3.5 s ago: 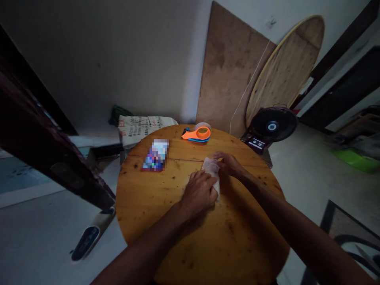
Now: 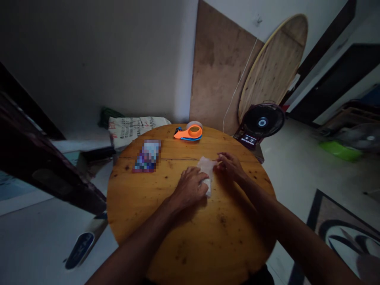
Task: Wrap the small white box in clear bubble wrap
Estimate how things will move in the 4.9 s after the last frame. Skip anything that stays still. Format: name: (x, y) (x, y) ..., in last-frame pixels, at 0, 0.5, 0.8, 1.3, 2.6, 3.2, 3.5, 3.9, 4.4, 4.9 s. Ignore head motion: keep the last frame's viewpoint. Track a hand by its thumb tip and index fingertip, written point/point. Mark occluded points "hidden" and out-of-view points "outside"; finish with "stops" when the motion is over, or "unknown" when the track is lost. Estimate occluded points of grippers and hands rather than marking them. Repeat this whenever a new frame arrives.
small white box in clear bubble wrap: (206, 174) (206, 174) (206, 174) (205, 174) (205, 172) (205, 172) (204, 172) (203, 171) (202, 167) (205, 169)
right hand: (219, 156)/(218, 156) (213, 164)/(212, 162) (217, 169)/(215, 169) (211, 161)/(207, 158) (204, 162)/(209, 162) (206, 160)/(209, 162) (206, 161)/(207, 162) (204, 159)/(205, 161) (203, 156)/(205, 157) (205, 157)/(210, 157)

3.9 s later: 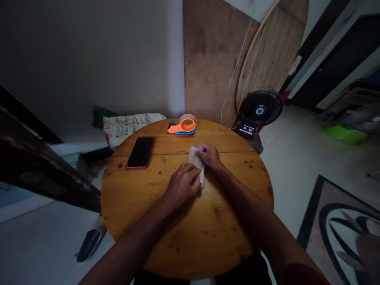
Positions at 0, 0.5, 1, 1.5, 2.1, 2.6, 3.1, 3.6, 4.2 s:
small white box in clear bubble wrap: (197, 164) (196, 159) (197, 161) (196, 167) (196, 177) (193, 182) (191, 184) (195, 182) (192, 179)
left hand: (197, 176)/(203, 173) (197, 178)/(204, 174) (196, 178)/(202, 171) (195, 175)/(189, 170) (194, 176)/(196, 169) (188, 185)/(198, 176) (194, 189)/(196, 176) (196, 176)/(194, 181) (191, 175)/(194, 169)
right hand: (198, 152)/(200, 153) (197, 149)/(199, 149) (196, 149)/(202, 149) (198, 161)/(202, 161) (200, 181)/(199, 180) (198, 184)/(195, 183) (197, 189)/(190, 187) (195, 171)/(198, 173) (193, 182)/(193, 170)

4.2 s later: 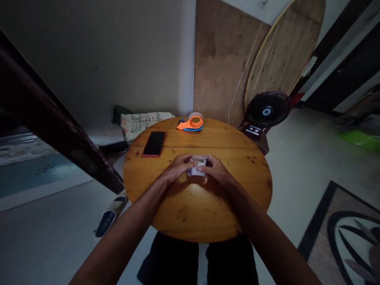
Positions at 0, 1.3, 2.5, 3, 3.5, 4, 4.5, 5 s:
right hand: (199, 169)/(199, 159) (199, 166)/(200, 154) (204, 163)/(204, 152) (205, 157)/(203, 156) (201, 161)/(197, 161) (201, 168)/(197, 161) (200, 169)/(198, 166) (201, 169)/(200, 159)

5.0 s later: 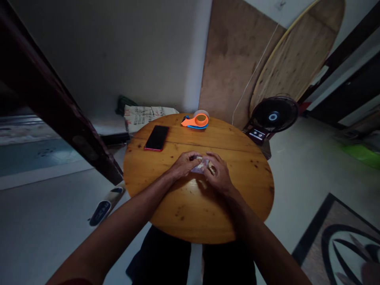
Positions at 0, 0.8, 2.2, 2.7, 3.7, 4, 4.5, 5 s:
left hand: (203, 160)/(204, 158) (200, 158)/(200, 152) (197, 153)/(198, 149) (195, 151)/(194, 147) (199, 164)/(205, 165) (199, 165)/(205, 163) (199, 161)/(200, 161) (199, 166)/(201, 162)
right hand: (204, 168)/(203, 158) (204, 167)/(203, 162) (206, 166)/(206, 156) (218, 157)/(213, 153) (216, 158)/(211, 155) (214, 157)/(211, 155) (211, 156)/(211, 151) (207, 153)/(204, 153)

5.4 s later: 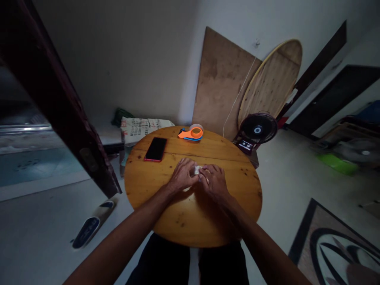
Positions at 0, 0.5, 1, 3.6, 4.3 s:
left hand: (197, 174)/(198, 168) (197, 174)/(199, 170) (196, 173)/(200, 171) (200, 172)/(199, 159) (202, 170)/(197, 153)

